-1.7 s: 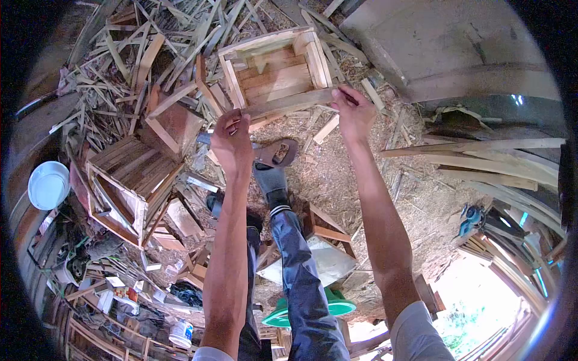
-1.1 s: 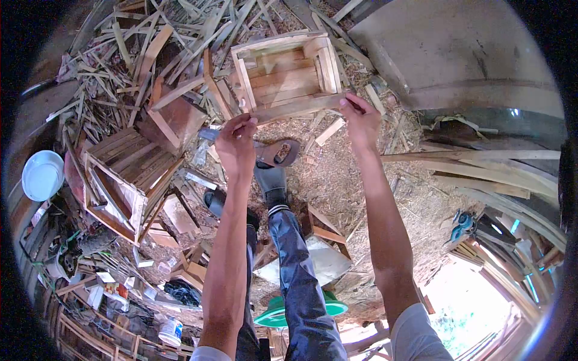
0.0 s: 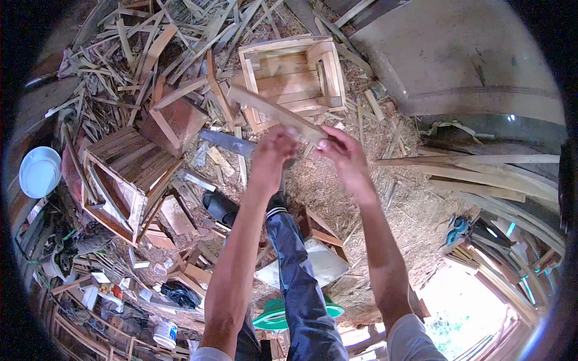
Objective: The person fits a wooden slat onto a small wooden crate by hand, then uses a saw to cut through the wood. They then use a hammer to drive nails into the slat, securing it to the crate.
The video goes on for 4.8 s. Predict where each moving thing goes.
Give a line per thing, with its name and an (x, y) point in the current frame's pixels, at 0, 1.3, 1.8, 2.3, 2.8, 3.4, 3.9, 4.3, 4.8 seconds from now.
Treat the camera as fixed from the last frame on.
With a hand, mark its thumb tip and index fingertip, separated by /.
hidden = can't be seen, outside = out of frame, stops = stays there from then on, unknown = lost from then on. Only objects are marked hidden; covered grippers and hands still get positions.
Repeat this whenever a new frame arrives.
short flat wooden slat: (278, 114) (303, 108) (301, 110) (305, 106) (301, 110) (303, 110) (301, 111) stops
left hand: (291, 134)/(292, 128) (259, 124)/(256, 115) (256, 122)/(250, 112) (256, 122)/(252, 111) (254, 121)/(250, 115) (257, 119)/(253, 114) (255, 121)/(251, 117) (255, 121)/(250, 117) (251, 122)/(248, 113)
right hand: (320, 140)/(320, 125) (347, 107)/(352, 97) (343, 107)/(347, 97) (346, 102)/(352, 93) (344, 100)/(348, 95) (347, 101)/(350, 94) (347, 105)/(350, 99) (344, 104)/(347, 99) (350, 99)/(352, 96)

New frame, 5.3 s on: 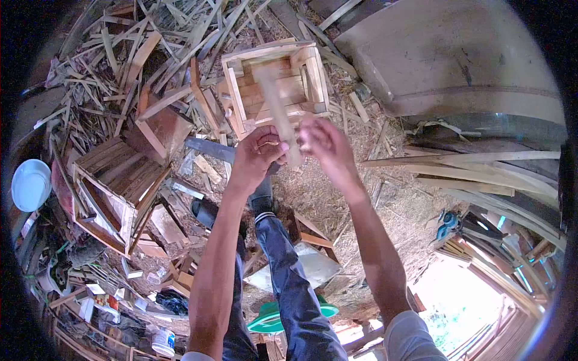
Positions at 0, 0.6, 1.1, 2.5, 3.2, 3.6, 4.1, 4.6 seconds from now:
wooden frame with two angled sides and a crossbar: (164, 102) (164, 102) (164, 102) (164, 102) (163, 102) (117, 100) (275, 73) (281, 72)
left hand: (287, 143)/(283, 130) (239, 125)/(235, 121) (246, 127)/(240, 126) (233, 130)/(229, 125) (161, 132)/(163, 131) (127, 163)/(124, 148) (230, 154)/(214, 116) (236, 149)/(222, 112)
right hand: (306, 130)/(309, 117) (324, 108)/(326, 100) (328, 109)/(332, 102) (338, 117)/(339, 114) (204, 112)/(209, 96) (218, 136)/(229, 105) (337, 119)/(351, 100) (338, 116)/(349, 98)

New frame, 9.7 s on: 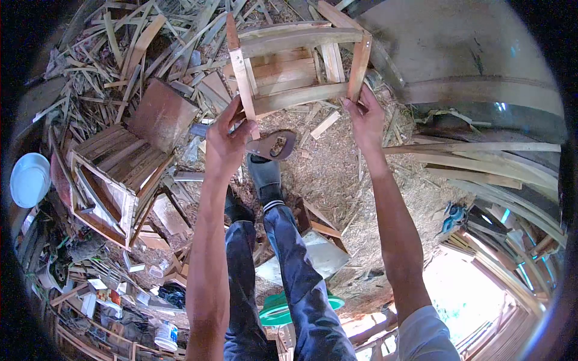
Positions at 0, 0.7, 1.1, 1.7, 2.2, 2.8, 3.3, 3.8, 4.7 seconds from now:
left hand: (251, 121)/(242, 91) (251, 123)/(243, 98) (254, 123)/(241, 97) (250, 119)/(243, 95) (256, 118)/(247, 95) (251, 122)/(241, 97) (257, 126)/(243, 101) (250, 125)/(239, 100) (260, 128)/(242, 105)
right hand: (345, 97)/(357, 78) (351, 99)/(358, 83) (352, 98)/(356, 84) (349, 96)/(358, 82) (352, 95)/(360, 80) (347, 99)/(356, 83) (353, 93)/(360, 77) (350, 95)/(358, 79) (357, 93)/(360, 76)

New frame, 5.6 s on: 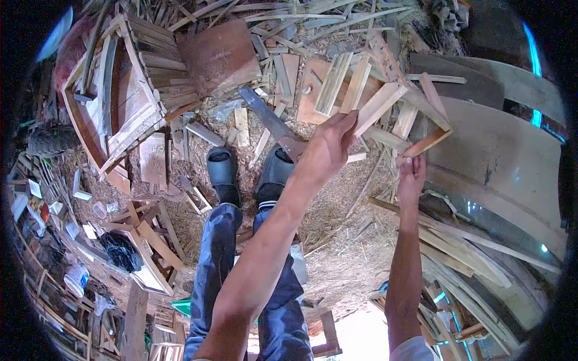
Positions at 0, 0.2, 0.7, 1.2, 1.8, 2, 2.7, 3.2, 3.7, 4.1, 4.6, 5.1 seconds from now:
short flat wooden slat: (382, 136) (382, 136) (382, 136) (382, 136) (382, 136) (382, 136) (382, 136) (377, 138) (385, 137) (386, 136) (395, 130) (382, 131)
wooden frame with two angled sides and a crossbar: (424, 105) (423, 106) (420, 107) (418, 107) (410, 97) (408, 97) (405, 94) (404, 94) (409, 84) (412, 81) (433, 80) (421, 44)
left hand: (352, 135)/(358, 110) (350, 137)/(356, 112) (347, 141)/(348, 114) (347, 139)/(345, 115) (348, 130)/(346, 109) (346, 132)/(341, 110) (341, 136)/(341, 106) (346, 134)/(344, 108) (355, 125)/(346, 103) (353, 114)/(344, 93) (367, 103)/(367, 92) (316, 83)/(315, 78)
right hand: (407, 157)/(416, 144) (406, 156)/(414, 144) (406, 156)/(414, 146) (406, 156)/(413, 145) (408, 154)/(415, 145) (405, 155)/(413, 145) (398, 157)/(413, 145) (397, 156)/(409, 143) (405, 158)/(412, 144) (408, 159)/(415, 141) (412, 159)/(417, 143) (419, 172)/(425, 141)

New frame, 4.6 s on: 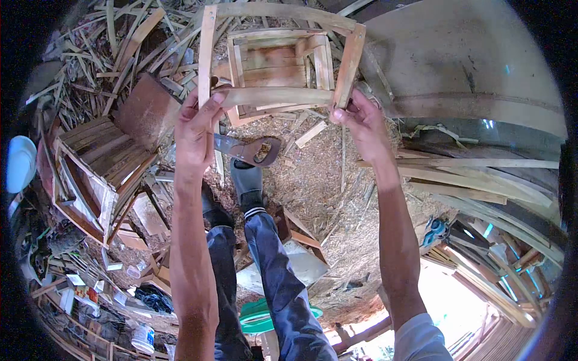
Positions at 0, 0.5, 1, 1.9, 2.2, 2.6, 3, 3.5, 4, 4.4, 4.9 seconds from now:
short flat wooden slat: (275, 96) (193, 131) (108, 198) (101, 197) (125, 203) (146, 182) (180, 156) (278, 115) (297, 113) (294, 118) (267, 149)
wooden frame with two angled sides and a crossbar: (287, 12) (186, 14) (67, 108) (64, 121) (78, 111) (103, 83) (159, 22) (284, 14) (301, 40) (285, 18) (183, 14)
left hand: (216, 95)/(218, 83) (122, 143)/(134, 129) (87, 212)/(91, 193) (88, 208)/(95, 196) (108, 210)/(107, 196) (127, 188)/(125, 177) (143, 154)/(141, 149) (225, 106)/(223, 106) (263, 113)/(250, 105) (220, 109)/(228, 111) (120, 127)/(132, 128)
right hand: (332, 110)/(335, 87) (286, 135)/(295, 88) (144, 179)/(158, 122) (126, 172)/(131, 125) (145, 155)/(152, 114) (186, 130)/(190, 94) (267, 118)/(263, 89) (331, 125)/(346, 91) (333, 110)/(344, 95) (346, 104)/(352, 87) (259, 109)/(263, 99)

